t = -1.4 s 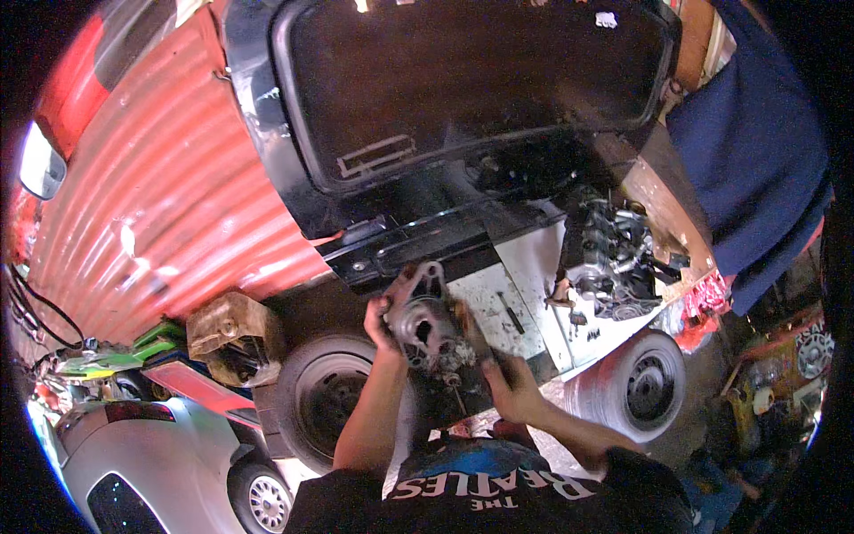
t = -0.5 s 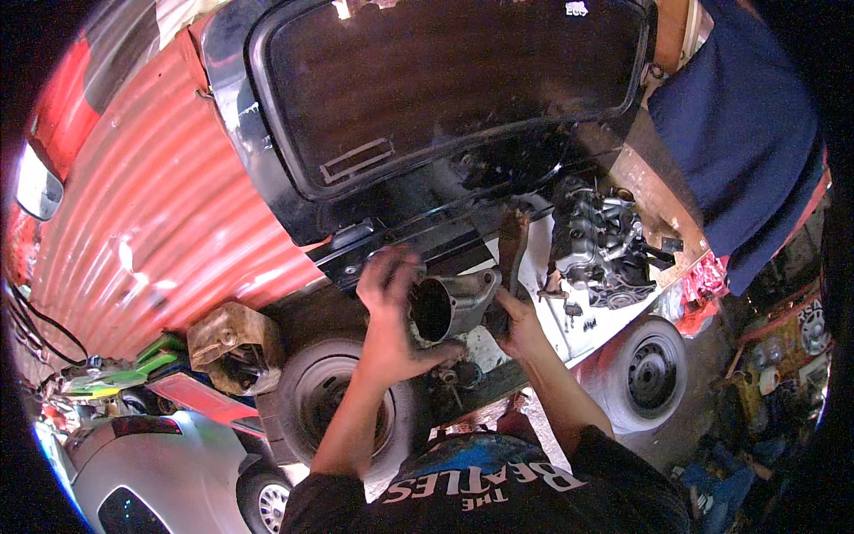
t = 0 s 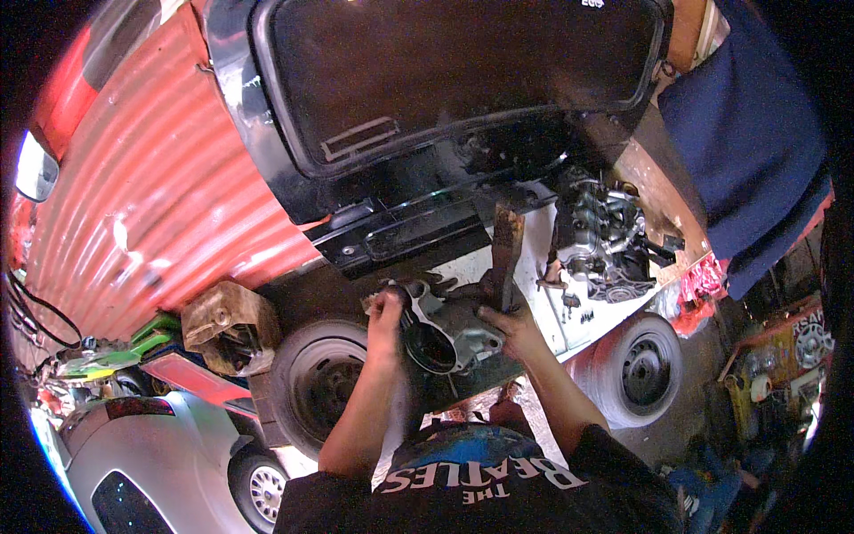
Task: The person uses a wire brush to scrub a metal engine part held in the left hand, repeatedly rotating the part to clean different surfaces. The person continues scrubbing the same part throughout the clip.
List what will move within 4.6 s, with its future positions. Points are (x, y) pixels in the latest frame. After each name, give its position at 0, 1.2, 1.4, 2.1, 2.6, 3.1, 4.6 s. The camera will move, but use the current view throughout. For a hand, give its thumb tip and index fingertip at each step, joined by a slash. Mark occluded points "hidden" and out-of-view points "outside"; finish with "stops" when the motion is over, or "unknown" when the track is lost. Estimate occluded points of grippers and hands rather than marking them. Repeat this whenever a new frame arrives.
cast metal starter housing: (443, 334) (406, 283) (422, 286) (408, 278) (425, 279) (421, 279) (452, 318)
dark flat wire brush: (504, 256) (486, 310) (478, 289) (492, 305) (476, 311) (484, 286) (498, 277)
left hand: (382, 289)/(397, 278) (368, 236)/(374, 240) (387, 239)/(388, 242) (371, 233)/(377, 237) (388, 233)/(391, 238) (379, 227)/(392, 237) (424, 310)/(445, 304)
right hand: (478, 317)/(478, 286) (487, 327)/(506, 306) (473, 322)/(494, 298) (489, 327)/(505, 318) (479, 334)/(495, 319) (482, 316)/(502, 298) (494, 293)/(503, 285)

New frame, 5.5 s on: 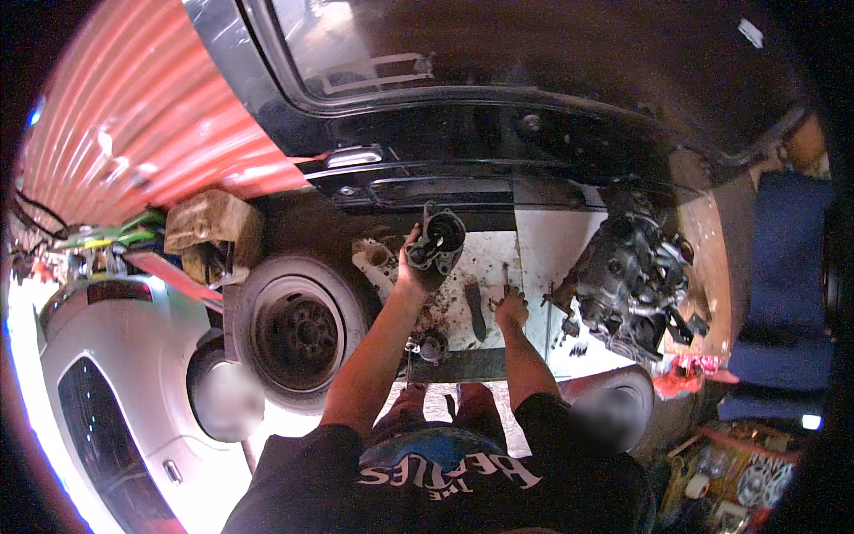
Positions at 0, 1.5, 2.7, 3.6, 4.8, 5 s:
cast metal starter housing: (438, 240) (405, 298) (396, 310) (407, 297) (392, 289) (399, 288)
dark-handled flat scraper: (507, 288) (488, 332) (458, 381) (478, 337) (483, 348) (481, 352)
left hand: (417, 226)/(439, 219) (371, 270)/(403, 262) (358, 279)/(403, 271) (371, 270)/(406, 263) (359, 257)/(401, 242) (362, 258)/(410, 242)
right hand: (499, 307)/(513, 293) (498, 368)/(490, 342) (475, 389)/(473, 385) (497, 382)/(476, 356) (492, 373)/(489, 354) (488, 372)/(487, 351)

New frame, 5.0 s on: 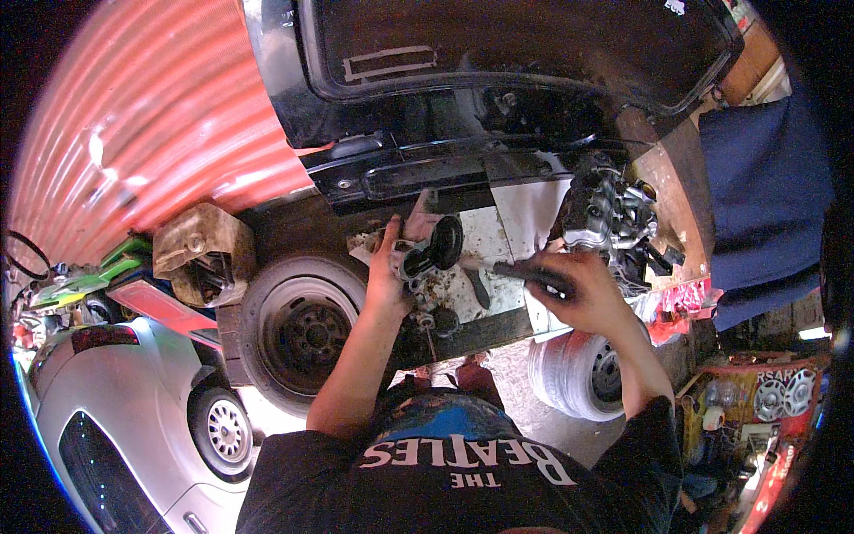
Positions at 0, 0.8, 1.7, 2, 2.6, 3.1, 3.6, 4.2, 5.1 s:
cast metal starter housing: (430, 242) (429, 245) (426, 242) (424, 238) (422, 230) (422, 231) (395, 233) (400, 247) (410, 236)
dark-handled flat scraper: (520, 271) (498, 252) (480, 294) (476, 294) (469, 336) (446, 337) (526, 278) (492, 327) (512, 287)
left hand: (397, 216)/(430, 203) (405, 231)/(435, 226) (388, 220)/(413, 205) (383, 221)/(411, 209) (377, 219)/(415, 202) (378, 216)/(404, 208) (352, 220)/(382, 204) (354, 220)/(376, 202) (368, 206)/(396, 198)
right hand: (535, 281)/(529, 263) (513, 275)/(509, 253) (492, 313)/(487, 286) (476, 317)/(491, 296) (465, 344)/(467, 318) (446, 331)/(442, 307) (523, 298)/(524, 281) (489, 338)/(493, 322) (511, 310)/(505, 287)

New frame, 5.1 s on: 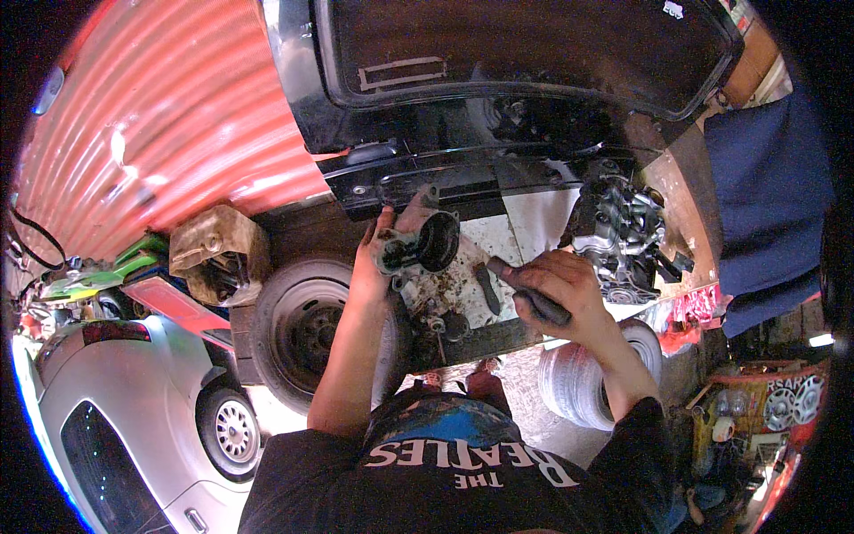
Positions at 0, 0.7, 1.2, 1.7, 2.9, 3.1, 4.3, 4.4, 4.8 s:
dark-handled flat scraper: (518, 284) (494, 258) (487, 256) (478, 264) (486, 334) (484, 337) (493, 316) (498, 299) (503, 289)
left hand: (382, 208)/(408, 201) (397, 224)/(425, 217) (399, 221)/(426, 217) (396, 223)/(429, 221) (370, 216)/(409, 192) (361, 218)/(402, 194) (350, 207)/(383, 182) (356, 206)/(389, 184) (365, 207)/(391, 186)
right hand: (517, 307)/(511, 284) (496, 280)/(500, 261) (485, 271)/(486, 257) (484, 272)/(484, 258) (493, 353)/(499, 317) (492, 349)/(497, 321) (490, 330)/(496, 305) (496, 318)/(502, 296) (502, 314)/(504, 285)

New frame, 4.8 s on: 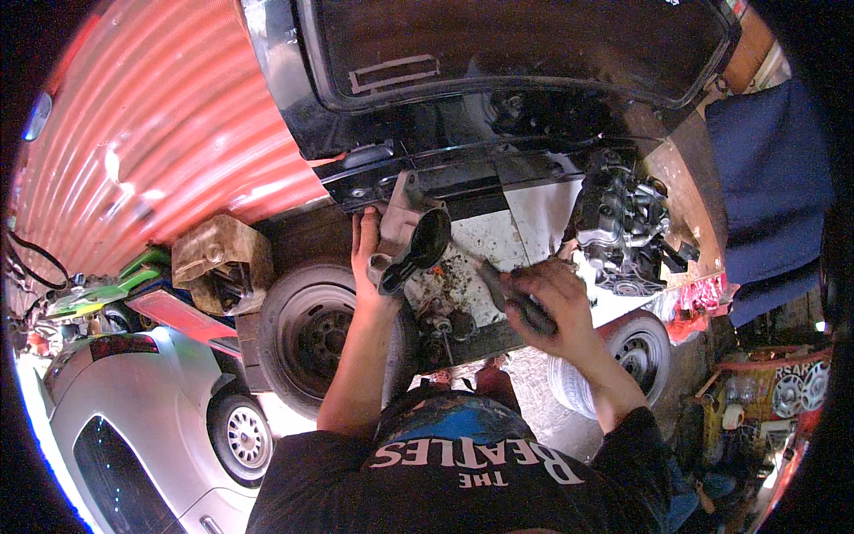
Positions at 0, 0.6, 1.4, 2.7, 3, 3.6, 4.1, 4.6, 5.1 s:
cast metal starter housing: (412, 234) (423, 236) (432, 234) (443, 226) (434, 236) (454, 255) (459, 254) (467, 262) (460, 262)
dark-handled flat scraper: (507, 292) (514, 295) (519, 281) (518, 254) (509, 282) (568, 338) (570, 348) (570, 336) (572, 345)
left hand: (363, 213)/(389, 189) (376, 213)/(413, 198) (395, 237)/(418, 230) (391, 229)/(427, 216) (395, 206)/(431, 200) (412, 222)/(424, 173) (396, 227)/(414, 166) (409, 234)/(419, 172) (395, 206)/(420, 164)
right hand: (506, 317)/(508, 288) (524, 310)/(515, 283) (528, 304)/(523, 276) (518, 277)/(527, 255) (524, 290)/(525, 273) (571, 352)/(582, 332) (564, 371)/(577, 348) (560, 362)/(570, 340) (576, 364)/(584, 339)

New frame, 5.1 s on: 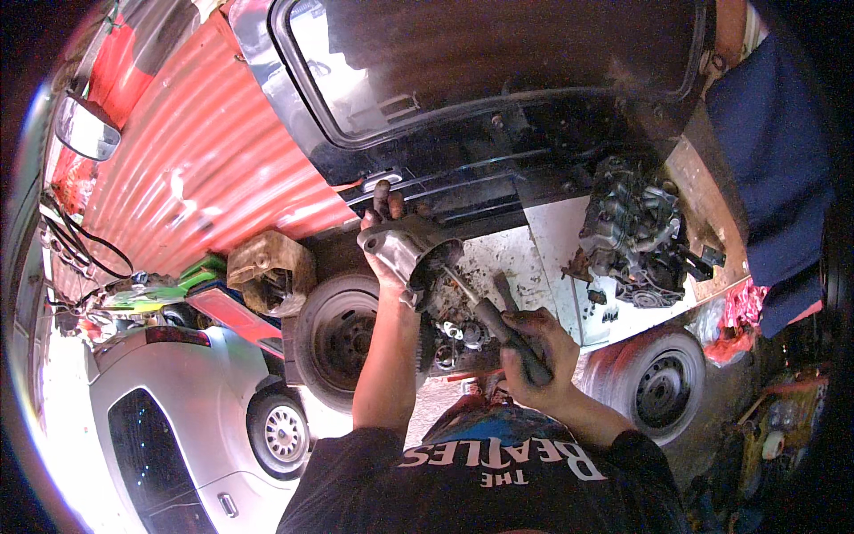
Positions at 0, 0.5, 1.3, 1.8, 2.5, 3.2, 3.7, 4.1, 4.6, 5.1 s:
cast metal starter housing: (415, 258) (419, 256) (431, 247) (445, 249) (447, 247) (428, 246) (427, 235) (432, 231) (442, 231) (437, 236)
dark-handled flat scraper: (499, 327) (501, 325) (516, 326) (527, 311) (540, 303) (491, 293) (475, 276) (477, 292) (505, 283) (503, 291)
left hand: (359, 216)/(380, 184) (366, 215)/(387, 183) (384, 206)/(400, 188) (406, 212)/(439, 203) (407, 251)/(427, 243) (395, 235)/(423, 233) (394, 229)/(420, 225) (394, 222)/(424, 223) (406, 214)/(430, 219) (404, 217)/(426, 216)
right hand: (504, 346)/(513, 323) (504, 344)/(511, 322) (523, 337)/(528, 305) (538, 325)/(540, 285) (544, 319)/(547, 296) (501, 319)/(499, 299) (481, 300)/(481, 282) (481, 306)/(479, 284) (513, 289)/(511, 272) (506, 300)/(507, 284)

